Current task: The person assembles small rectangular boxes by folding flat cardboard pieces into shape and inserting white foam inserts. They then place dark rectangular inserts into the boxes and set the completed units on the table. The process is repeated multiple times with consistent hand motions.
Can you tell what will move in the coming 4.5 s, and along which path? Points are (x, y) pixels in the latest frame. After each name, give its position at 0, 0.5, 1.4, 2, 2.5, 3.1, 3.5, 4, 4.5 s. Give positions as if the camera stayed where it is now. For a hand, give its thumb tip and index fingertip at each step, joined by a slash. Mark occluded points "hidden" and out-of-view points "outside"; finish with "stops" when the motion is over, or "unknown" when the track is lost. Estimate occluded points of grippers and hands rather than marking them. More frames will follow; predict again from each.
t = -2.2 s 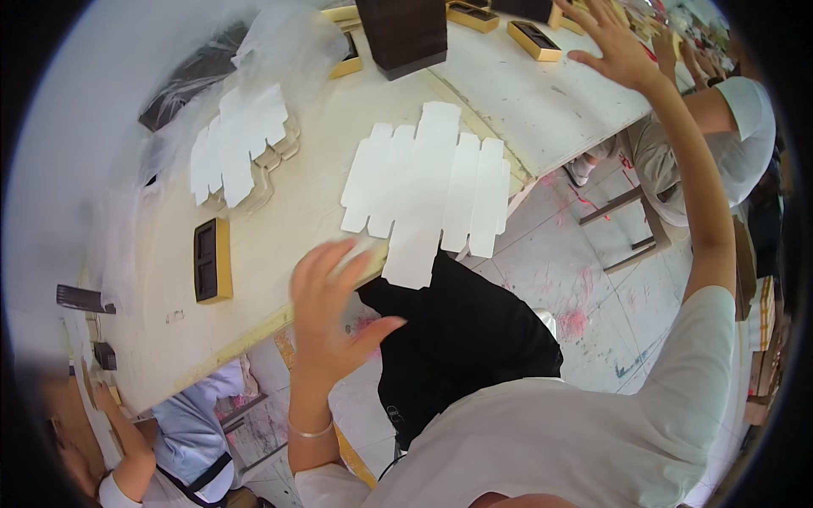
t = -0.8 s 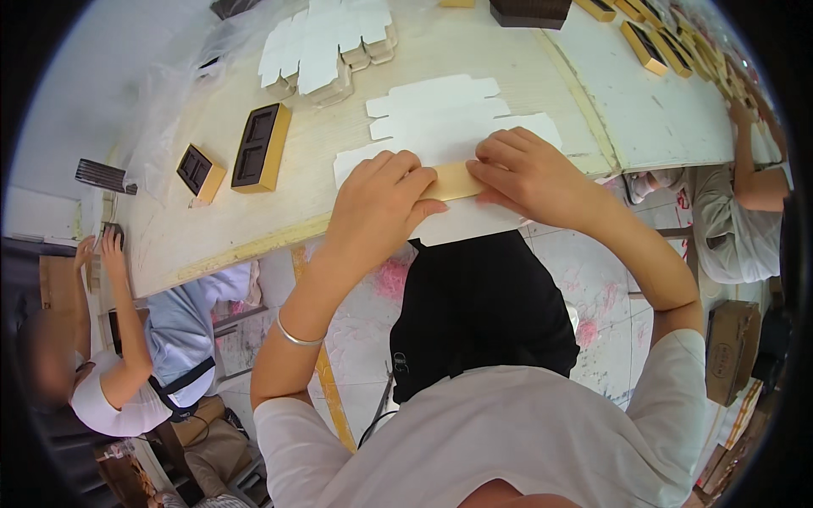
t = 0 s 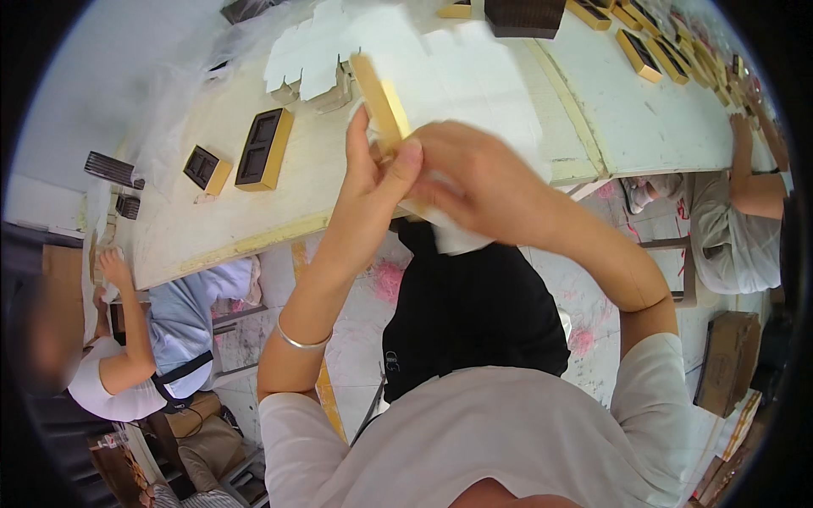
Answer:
white and gold cardboard box blank: (426, 146) (417, 181) (387, 186) (407, 200) (391, 176) (384, 154) (392, 153) (372, 129) (371, 162)
left hand: (397, 136)/(393, 107) (399, 155)/(400, 146) (375, 157)/(394, 122) (410, 249)/(405, 227) (420, 206)/(400, 204) (407, 184)/(392, 170) (424, 209)/(405, 207) (372, 192)/(358, 169) (395, 216)/(383, 206)
right hand: (425, 181)/(417, 152) (463, 206)/(446, 195) (430, 175)/(412, 175) (441, 219)/(453, 209) (458, 222)/(412, 183) (427, 204)/(416, 178) (438, 206)/(427, 196) (432, 172)/(439, 161) (426, 185)/(417, 175)

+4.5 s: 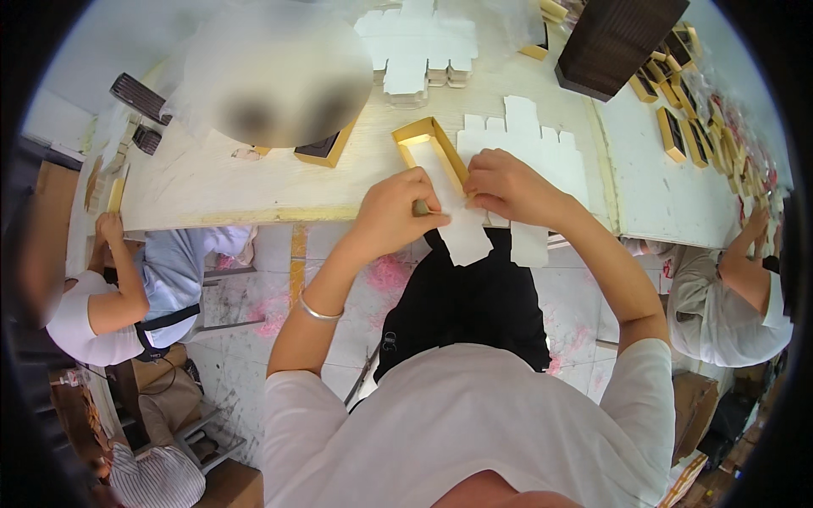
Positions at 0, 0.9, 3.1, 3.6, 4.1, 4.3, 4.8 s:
white and gold cardboard box blank: (436, 171) (419, 163) (432, 186) (432, 198) (437, 194) (441, 195) (438, 201)
dark brown rectangular tray insert: hidden hidden hidden (431, 173) (435, 175) (440, 182) (438, 189)
left hand: (442, 224)/(433, 212) (427, 191)/(426, 167) (423, 222)/(402, 156) (425, 217)/(406, 145) (423, 215)/(412, 161) (422, 218)/(414, 160) (422, 223)/(420, 158)
right hand: (475, 204)/(471, 194) (441, 202)/(437, 174) (593, 56)/(564, 37) (433, 177)/(423, 146) (452, 156)/(436, 143) (505, 182)/(472, 169) (479, 220)/(452, 174)

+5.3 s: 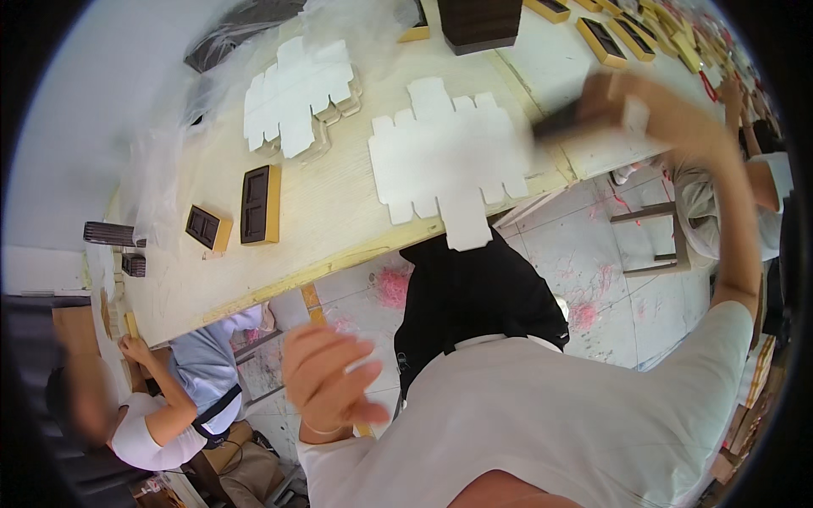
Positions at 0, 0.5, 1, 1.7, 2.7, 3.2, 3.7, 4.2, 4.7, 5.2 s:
white and gold cardboard box blank: (447, 159) (450, 176) (407, 191) (405, 208) (403, 226) (415, 218) (410, 199) (382, 241) (402, 237) (385, 245)
left hand: (404, 400)/(380, 341) (453, 273)/(441, 218) (426, 271)/(417, 233) (417, 247)/(406, 241) (410, 254)/(411, 247) (427, 252)/(414, 242) (426, 260)/(387, 223) (374, 207)/(375, 182) (396, 206)/(401, 186) (362, 240)/(381, 193)
right hand: (626, 137)/(600, 105) (513, 222)/(496, 187) (466, 247)/(454, 214) (482, 223)/(475, 209) (474, 226)/(461, 210) (460, 244)/(459, 230) (452, 202)/(453, 194) (478, 270)/(460, 253) (437, 266)/(433, 257) (426, 238)/(414, 239)

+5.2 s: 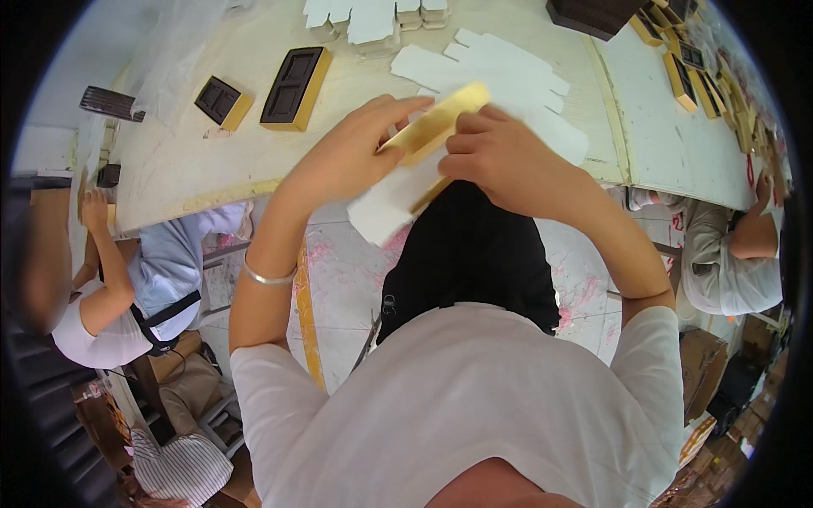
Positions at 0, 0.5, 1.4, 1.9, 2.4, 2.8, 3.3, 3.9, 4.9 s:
white and gold cardboard box blank: (426, 163) (456, 157) (441, 130) (439, 114) (452, 118) (435, 130) (429, 156) (423, 117) (421, 110)
left hand: (393, 155)/(430, 110) (438, 201)/(445, 180) (456, 175)/(447, 161) (455, 151)/(445, 128) (440, 182)/(430, 165) (421, 171)/(434, 146) (424, 208)/(428, 178) (433, 169)/(426, 156) (428, 136)/(418, 112)
right hand: (467, 172)/(454, 168) (479, 193)/(488, 185) (479, 192)/(460, 165) (466, 171)/(463, 146) (479, 163)/(471, 144) (469, 178)/(461, 155) (470, 186)/(473, 175) (447, 164)/(454, 152) (454, 152)/(443, 132)

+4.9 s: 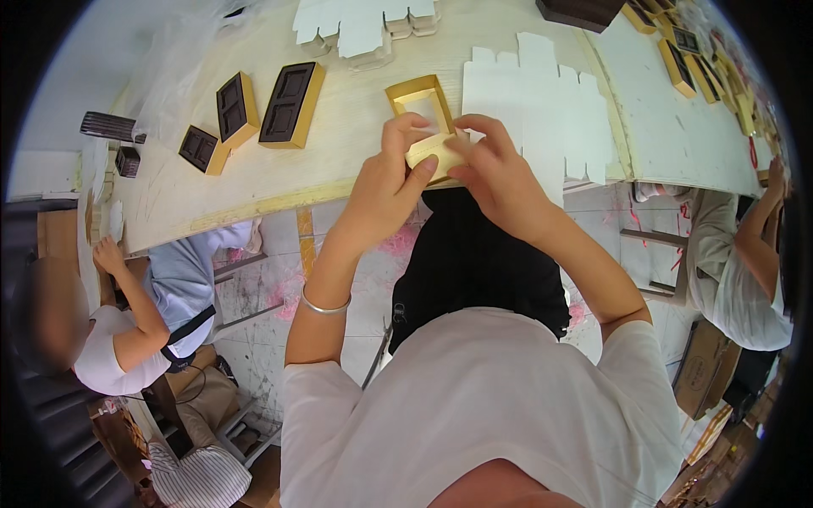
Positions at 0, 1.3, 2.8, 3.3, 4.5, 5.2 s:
white and gold cardboard box blank: (426, 131) (450, 147) (479, 164) (470, 171) (557, 212) hidden
white and gold cardboard box blank: (533, 121) (533, 121) (533, 121) (533, 121) (533, 121) (503, 130)
dark brown rectangular tray insert: hidden hidden (474, 151) (470, 158) (558, 202) hidden
left hand: (434, 158)/(423, 132) (420, 171)/(426, 103) (457, 190)/(442, 126) (447, 197)/(447, 123) (437, 221)/(405, 127) (488, 230)/(491, 181)

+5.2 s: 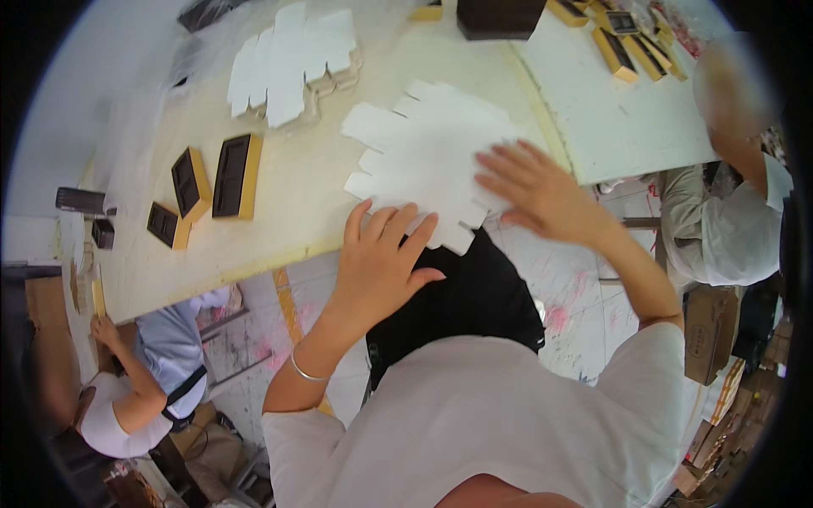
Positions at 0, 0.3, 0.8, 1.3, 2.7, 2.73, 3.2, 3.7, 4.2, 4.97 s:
white and gold cardboard box blank: (434, 163) (412, 177) (408, 177) (414, 187) (420, 192) (421, 192) (410, 192) (391, 198) (389, 194) (380, 181)
left hand: (435, 263)/(429, 217) (407, 255)/(407, 228) (409, 221)/(400, 213) (414, 245)/(405, 217) (387, 178)/(392, 159) (387, 178)/(391, 160) (378, 184)/(387, 158) (364, 210)/(383, 184) (402, 243)/(393, 211) (403, 241)/(384, 201)
right hand: (508, 216)/(485, 175) (470, 231)/(451, 199) (466, 199)/(457, 186) (456, 235)/(442, 216) (446, 222)/(437, 209) (446, 230)/(436, 216) (433, 189)/(429, 191) (417, 247)/(417, 231) (415, 228)/(422, 219) (417, 223)/(414, 212)

